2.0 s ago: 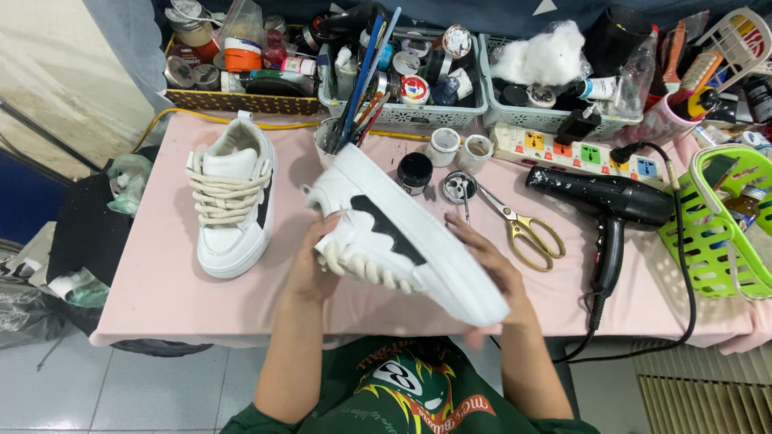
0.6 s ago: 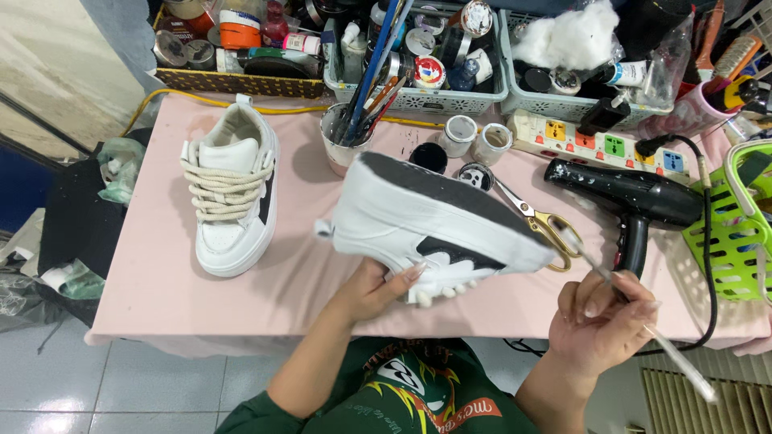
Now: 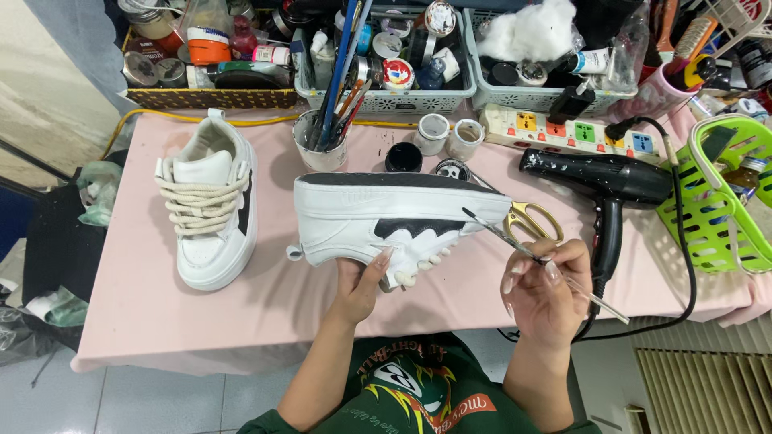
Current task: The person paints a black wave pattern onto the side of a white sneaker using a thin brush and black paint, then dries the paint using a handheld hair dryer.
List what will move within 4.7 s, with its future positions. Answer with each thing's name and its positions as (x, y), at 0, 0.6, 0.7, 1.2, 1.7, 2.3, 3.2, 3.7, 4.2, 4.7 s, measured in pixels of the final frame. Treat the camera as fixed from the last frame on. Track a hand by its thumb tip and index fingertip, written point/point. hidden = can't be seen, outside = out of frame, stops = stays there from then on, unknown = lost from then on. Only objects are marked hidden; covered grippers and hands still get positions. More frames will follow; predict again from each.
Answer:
white sneaker with black side pattern: (398, 225) (340, 242) (331, 246) (351, 236) (351, 236) (351, 236) (351, 236) (351, 236) (351, 236) (360, 237)
thin long paintbrush: (545, 265) (561, 254) (564, 256) (565, 264) (572, 261) (556, 263) (514, 291) (512, 292) (527, 288) (553, 271)
left hand: (383, 258)/(377, 237) (332, 262)/(315, 235) (330, 255)/(318, 235) (408, 255)/(400, 218) (325, 216)/(339, 211) (324, 205)/(338, 201) (402, 239)/(408, 232) (406, 239)/(411, 260) (270, 202)/(253, 191) (349, 202)/(337, 176)
right hand: (551, 268)/(553, 261) (572, 249)/(562, 250) (571, 245)/(569, 248) (550, 242)/(559, 247) (549, 235)/(561, 240) (527, 231)/(543, 238) (492, 268)/(512, 267) (491, 271)/(505, 270) (515, 273)/(535, 272) (550, 255)/(559, 257)

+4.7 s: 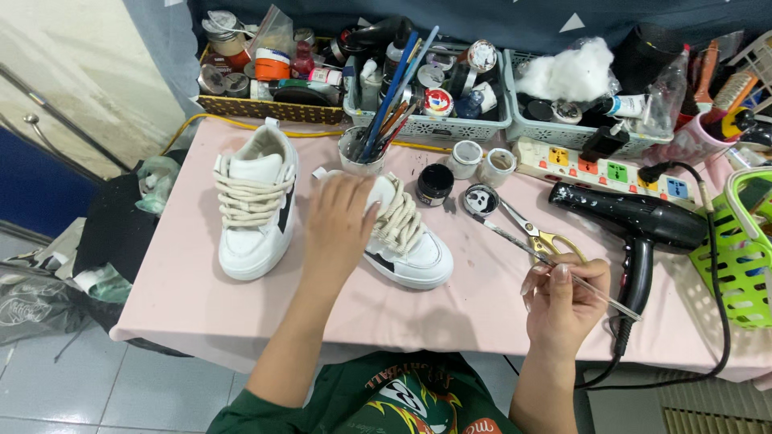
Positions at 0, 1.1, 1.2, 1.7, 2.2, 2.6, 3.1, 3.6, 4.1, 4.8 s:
white sneaker with black side pattern: (386, 231) (378, 214) (382, 219) (441, 254) (459, 250) (415, 211) (413, 217) (410, 215) stops
thin long paintbrush: (556, 266) (576, 273) (559, 253) (540, 267) (563, 259) (609, 267) (528, 282) (511, 262) (493, 256) (485, 271)
left hand: (377, 205)/(369, 181) (361, 211)/(361, 204) (357, 235)/(358, 223) (430, 310)/(431, 290) (372, 246)/(413, 231) (384, 249)/(396, 225) (370, 258)/(385, 236) (369, 258)/(388, 236) (374, 254)/(390, 234) (376, 254)/(391, 236)
right hand: (560, 268)/(568, 272) (575, 268)/(561, 257) (554, 261)/(547, 254) (530, 255)/(533, 235) (532, 264)/(547, 210) (638, 271)/(595, 245) (523, 275)/(525, 272) (497, 251)/(498, 257) (468, 241)/(476, 249) (459, 249)/(469, 253)

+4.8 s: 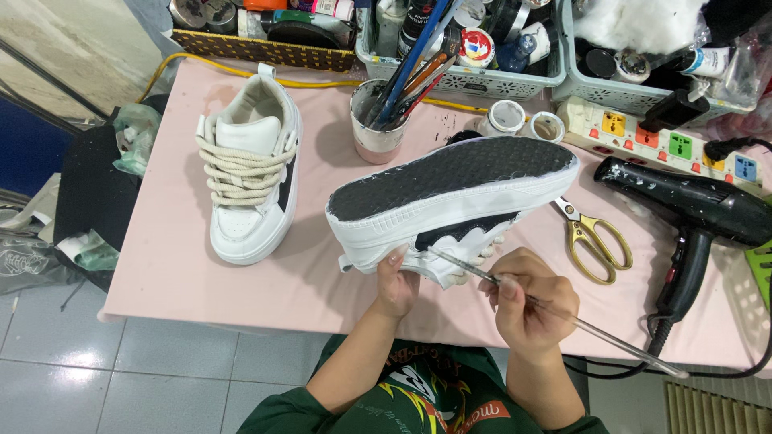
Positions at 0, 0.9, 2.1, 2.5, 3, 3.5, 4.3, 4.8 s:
thin long paintbrush: (554, 311) (563, 320) (553, 315) (560, 317) (549, 316) (555, 323) (550, 346) (579, 340)
right hand: (520, 277)/(531, 281) (515, 283)/(521, 285) (519, 282)/(529, 285) (518, 280)/(529, 284) (521, 280)/(530, 286) (525, 283)/(533, 291) (519, 297)/(522, 303) (537, 287)/(533, 291)

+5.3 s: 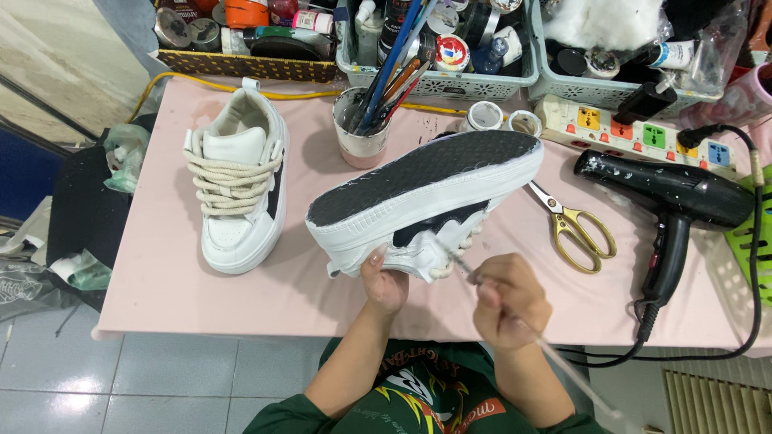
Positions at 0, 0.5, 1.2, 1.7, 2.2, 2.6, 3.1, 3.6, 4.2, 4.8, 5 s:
thin long paintbrush: (525, 325) (517, 338) (522, 323) (530, 336) (539, 331) (538, 326) (534, 327) (539, 332) (523, 335) (608, 318) (572, 324)
right hand: (484, 284)/(489, 287) (472, 283)/(482, 293) (490, 283)/(496, 286) (496, 282)/(505, 281) (509, 276)/(513, 280) (503, 291)/(508, 288) (494, 285)/(503, 288) (493, 285)/(500, 292) (481, 289)/(496, 290) (591, 294)/(589, 295) (537, 296)/(546, 290)

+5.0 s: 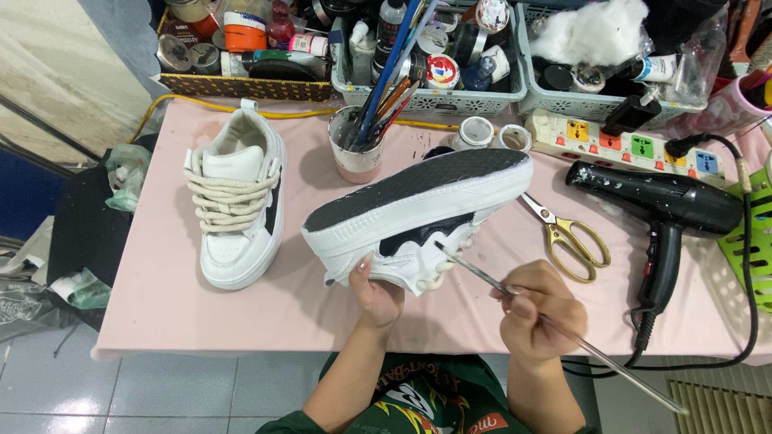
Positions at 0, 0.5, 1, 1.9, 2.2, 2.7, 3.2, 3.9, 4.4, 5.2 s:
white sneaker with black side pattern: (414, 219) (414, 219) (413, 218) (411, 218) (411, 216) (386, 215) (386, 215) (387, 216) (398, 218) (403, 215)
thin long paintbrush: (560, 327) (542, 325) (532, 328) (554, 330) (615, 321) (558, 198) (547, 198) (545, 201) (626, 316) (539, 327)
left hand: (365, 259)/(377, 226) (369, 260)/(377, 227) (368, 261)/(377, 227) (367, 260)/(376, 227) (363, 259)/(376, 228) (351, 262)/(356, 231) (346, 266)/(355, 228) (352, 265)/(357, 228) (355, 271)/(365, 232) (362, 271)/(372, 236)
right hand: (524, 300)/(534, 295) (492, 285)/(508, 288) (484, 289)/(501, 291) (510, 283)/(524, 287) (594, 298)/(597, 290) (542, 186)/(550, 191) (519, 186)/(528, 187) (524, 188)/(532, 191) (626, 305)/(622, 301) (494, 288)/(502, 290)

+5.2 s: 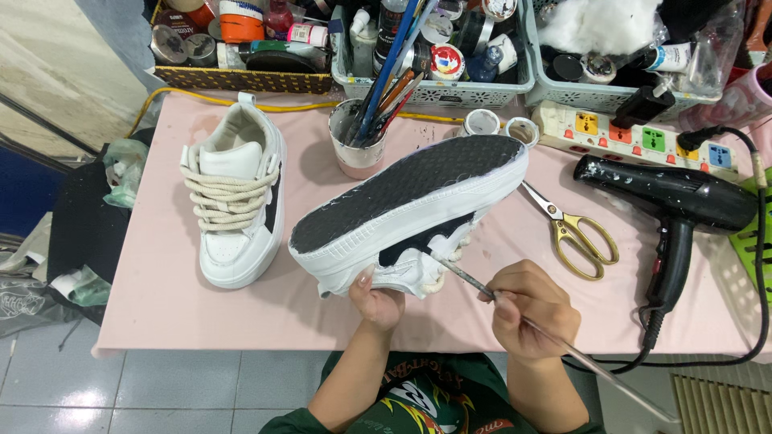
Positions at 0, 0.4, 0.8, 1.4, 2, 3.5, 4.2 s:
thin long paintbrush: (550, 335) (541, 345) (540, 346) (539, 343) (547, 341) (644, 308) (558, 187)
left hand: (365, 272)/(375, 236) (363, 271)/(373, 235) (364, 270)/(374, 235) (364, 270)/(372, 232) (365, 269)/(375, 232) (358, 266)/(365, 229) (356, 263)/(361, 224)
right hand: (503, 294)/(511, 296) (490, 298)/(508, 298) (490, 298)/(507, 300) (491, 297)/(508, 299) (492, 296)/(509, 298) (634, 286)/(631, 281) (527, 177)/(539, 182)

